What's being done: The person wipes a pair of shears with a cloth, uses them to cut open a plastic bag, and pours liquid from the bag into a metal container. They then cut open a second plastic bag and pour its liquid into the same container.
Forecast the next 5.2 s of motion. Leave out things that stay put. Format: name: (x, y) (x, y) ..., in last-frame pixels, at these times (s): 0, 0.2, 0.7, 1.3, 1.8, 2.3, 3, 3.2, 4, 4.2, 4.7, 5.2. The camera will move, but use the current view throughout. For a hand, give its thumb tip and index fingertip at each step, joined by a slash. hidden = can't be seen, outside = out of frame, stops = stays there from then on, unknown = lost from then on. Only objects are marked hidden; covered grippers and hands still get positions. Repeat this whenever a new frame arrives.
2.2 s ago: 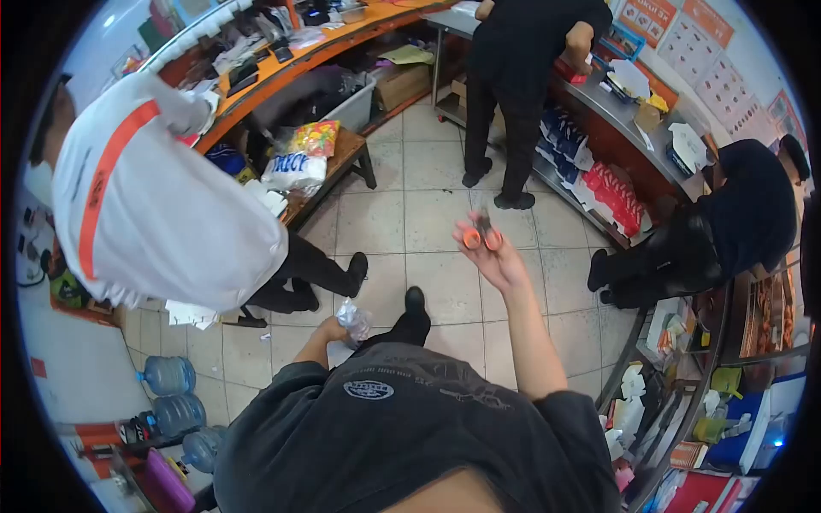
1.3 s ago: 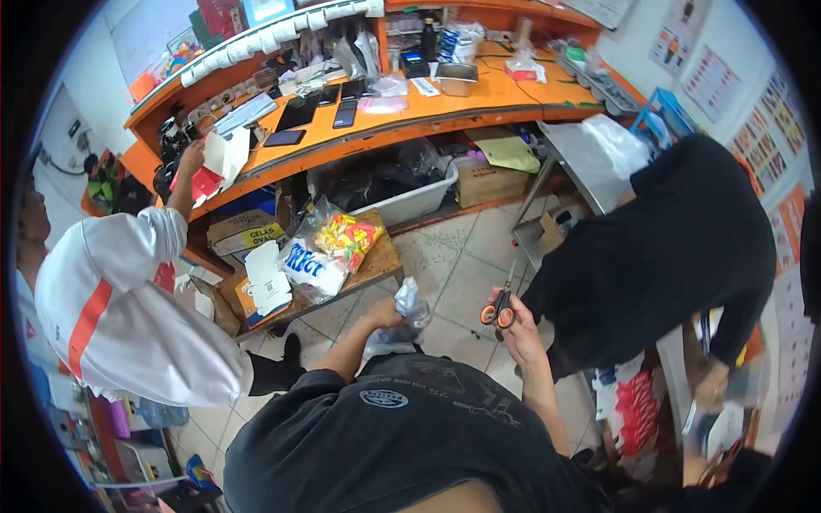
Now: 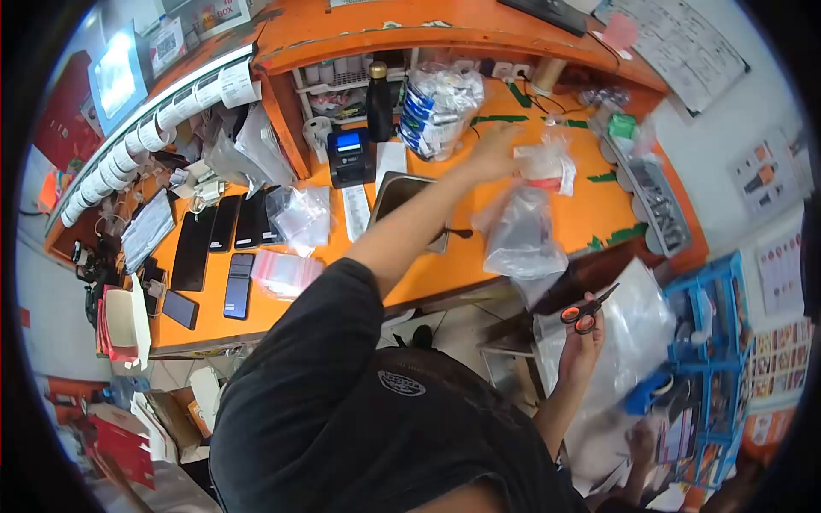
orange and black scissors: (588, 309) (580, 260) (533, 212) (477, 206) (416, 190) (405, 208) (402, 211) (413, 214) (417, 213) (417, 221) (402, 207) (410, 212)
white tissue: (390, 162) (390, 162) (391, 162) (385, 132) (381, 169) (400, 190) (388, 183) (376, 161) (406, 201) (403, 194) (360, 159) (396, 191)
left hand: (526, 159)/(520, 136) (416, 138)/(410, 133) (397, 171)/(388, 167) (390, 132)/(382, 138) (370, 170)/(369, 178) (393, 200)/(397, 194) (376, 182)/(380, 195) (356, 166)/(359, 170) (412, 203)/(412, 205) (409, 197)/(409, 204) (364, 164)/(364, 169) (399, 194)/(403, 205)
right hand: (588, 319)/(589, 295) (581, 264)/(580, 248) (526, 218)/(531, 204) (468, 222)/(476, 196) (432, 190)/(395, 195) (427, 206)/(378, 215) (432, 208)/(383, 231) (453, 210)/(395, 238) (415, 208)/(391, 194) (409, 210)/(388, 214) (439, 204)/(383, 233) (429, 207)/(383, 224)

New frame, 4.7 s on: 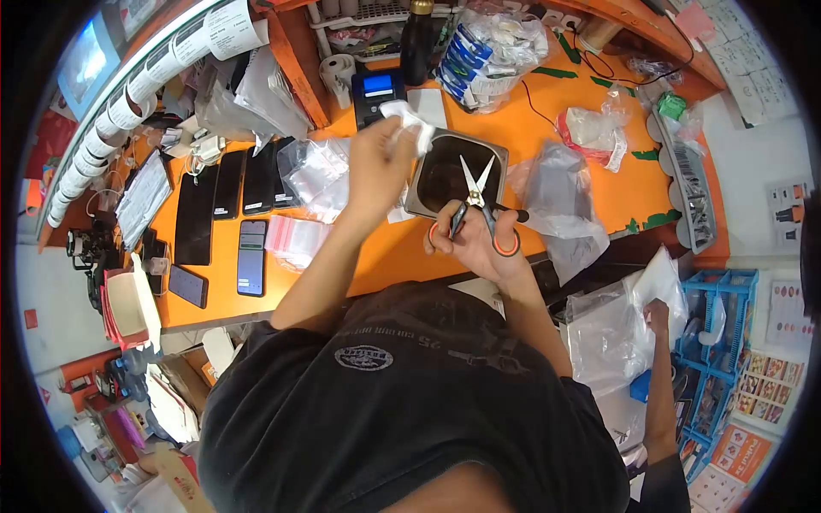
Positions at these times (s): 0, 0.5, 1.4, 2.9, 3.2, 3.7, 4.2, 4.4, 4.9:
orange and black scissors: (475, 205) (483, 213) (483, 205) (477, 213) (488, 224) (476, 217) (474, 201) (480, 189) (487, 207)
white tissue: (409, 124) (461, 176) (432, 174) (450, 176) (475, 187) (469, 170) (420, 142) (425, 147) (466, 193)
left hand: (416, 133)/(415, 138) (467, 183)/(468, 193) (431, 174)/(437, 176) (441, 187)/(447, 171) (460, 212)/(473, 194) (459, 192)/(458, 177) (424, 158)/(428, 153) (415, 172)/(420, 156) (438, 211)/(468, 189)
right hand: (524, 213)/(445, 233) (512, 216)/(444, 219) (530, 205)/(451, 231) (529, 215)/(447, 239) (514, 209)/(444, 228) (494, 198)/(432, 224) (449, 230)/(478, 222) (475, 216)/(503, 194) (473, 225)/(497, 195)

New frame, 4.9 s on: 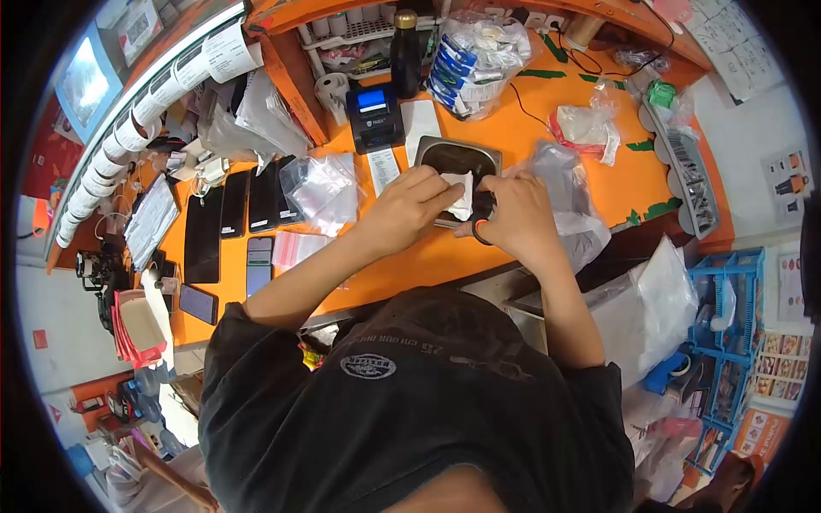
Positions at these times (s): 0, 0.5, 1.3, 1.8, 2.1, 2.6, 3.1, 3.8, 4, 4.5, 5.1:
orange and black scissors: (480, 205) (473, 213) (472, 185) (475, 188) (475, 191) (470, 195) (474, 196) (545, 236) (558, 261) (563, 308) (587, 302)
white tissue: (458, 194) (451, 198) (377, 139) (453, 181) (461, 168) (457, 173) (455, 180) (516, 210) (551, 249) (557, 288) (557, 241)
left hand: (433, 213)/(459, 189) (427, 204)/(450, 192) (383, 145)/(386, 141) (438, 178)/(454, 176) (465, 183)/(458, 186) (465, 183)/(454, 189) (456, 185)/(453, 182) (507, 219)/(510, 212) (542, 261)/(542, 259) (560, 295)/(555, 294) (555, 249)/(559, 242)
right hand: (468, 224)/(489, 193) (457, 236)/(481, 216) (464, 215)/(493, 186) (482, 202)/(492, 171) (475, 206)/(487, 179) (481, 205)/(488, 190) (480, 211)/(486, 185) (529, 246)/(563, 226) (552, 284)/(575, 266) (554, 324)/(576, 309) (574, 310)/(604, 306)

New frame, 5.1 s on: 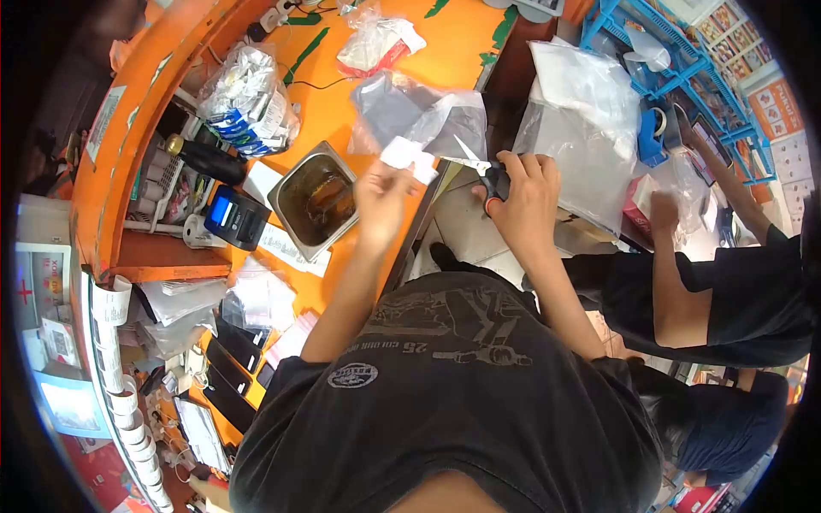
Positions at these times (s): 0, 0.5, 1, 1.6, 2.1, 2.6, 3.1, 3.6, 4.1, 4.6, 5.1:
orange and black scissors: (488, 172) (488, 192) (478, 187) (468, 185) (446, 178) (360, 103) (323, 106) (332, 99) (326, 104) (347, 83) (377, 105)
white tissue: (408, 158) (478, 177) (466, 168) (457, 163) (434, 164) (349, 106) (310, 111) (318, 100) (311, 107) (334, 92) (343, 117)
left hand: (412, 166)/(412, 156) (464, 188)/(473, 168) (456, 170)/(454, 161) (443, 157)/(449, 156) (423, 166)/(420, 167) (340, 114)/(340, 110) (309, 110)/(310, 113) (320, 99)/(322, 103) (313, 106)/(314, 109) (329, 100)/(326, 98) (337, 126)/(336, 126)
right hand: (485, 190)/(505, 159) (497, 197)/(486, 158) (489, 189)/(473, 156) (477, 197)/(473, 162) (461, 178)/(443, 146) (399, 51)/(406, 50) (360, 67)/(357, 43) (353, 68)/(367, 41) (353, 70)/(365, 41) (345, 80)/(347, 89) (384, 81)/(382, 83)

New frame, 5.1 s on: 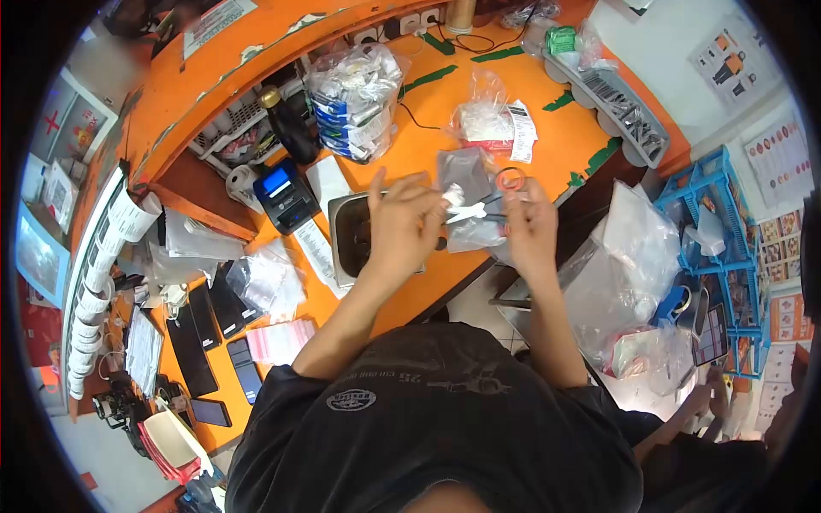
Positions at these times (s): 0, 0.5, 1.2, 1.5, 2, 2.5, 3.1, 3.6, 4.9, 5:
orange and black scissors: (488, 209) (539, 216) (513, 237) (521, 239) (532, 258) (521, 230) (463, 223) (487, 211) (404, 218) (406, 225)
white tissue: (453, 199) (467, 213) (473, 230) (489, 236) (451, 207) (479, 214) (387, 194) (382, 209) (401, 212) (392, 207)
left hand: (444, 204)/(442, 203) (462, 214)/(477, 216) (483, 236)/(486, 232) (474, 230)/(487, 238) (439, 199)/(443, 201) (487, 222)/(492, 228) (386, 193)/(389, 198) (374, 203)/(386, 198) (409, 215)/(416, 208) (401, 214)/(409, 207)
right hand: (506, 193)/(501, 190) (574, 213)/(567, 214) (540, 247)/(542, 244) (543, 248)/(547, 246) (553, 266)/(559, 264) (547, 245)/(551, 239) (497, 231)/(497, 228) (517, 218)/(515, 211) (415, 242)/(420, 221) (409, 240)/(411, 209)

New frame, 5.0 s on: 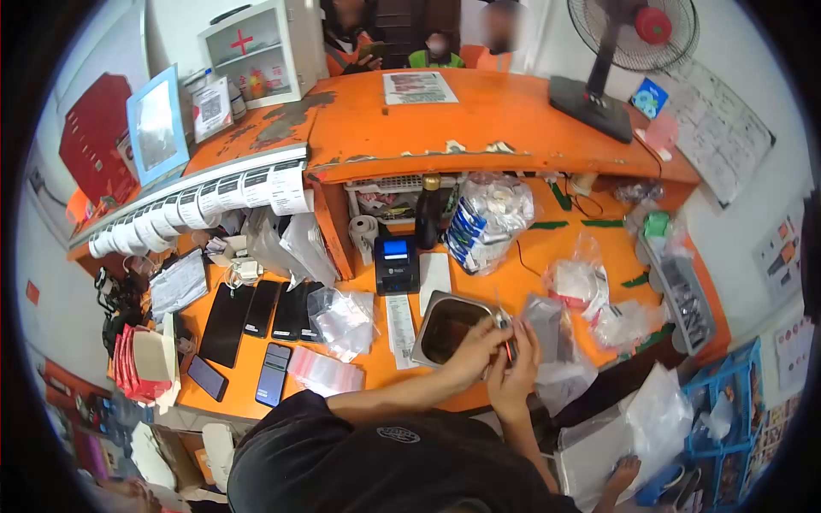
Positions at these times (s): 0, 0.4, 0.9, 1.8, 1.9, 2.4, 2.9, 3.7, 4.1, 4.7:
orange and black scissors: (505, 336) (449, 308) (400, 300) (353, 285) (345, 278) (404, 283) (495, 324) (513, 305) (518, 303) (506, 305)
white tissue: (500, 319) (459, 298) (409, 293) (367, 279) (359, 273) (423, 281) (504, 319) (521, 304) (527, 305) (513, 303)
bagged red and white food box: (576, 283) (578, 283) (599, 266) (348, 83) (347, 79) (354, 77) stops
bagged red and white food box: (625, 323) (625, 323) (625, 323) (625, 323) (625, 323) (625, 323) (627, 323) (606, 304) (600, 313) hidden
left hand: (506, 327)/(511, 325) (444, 295)/(459, 294) (398, 295)/(409, 290) (358, 285)/(365, 275) (351, 278)/(357, 269) (417, 294)/(425, 281) (492, 315)/(501, 310) (516, 302)/(518, 297) (524, 306)/(524, 295) (510, 305)/(511, 297)
right hand: (504, 347)/(517, 326) (603, 300)/(618, 292) (606, 261)/(607, 267) (344, 60)/(352, 57) (349, 55)/(354, 46) (418, 318)/(424, 297) (631, 316)/(653, 309) (594, 306)/(617, 290) (569, 316)/(584, 297) unknown

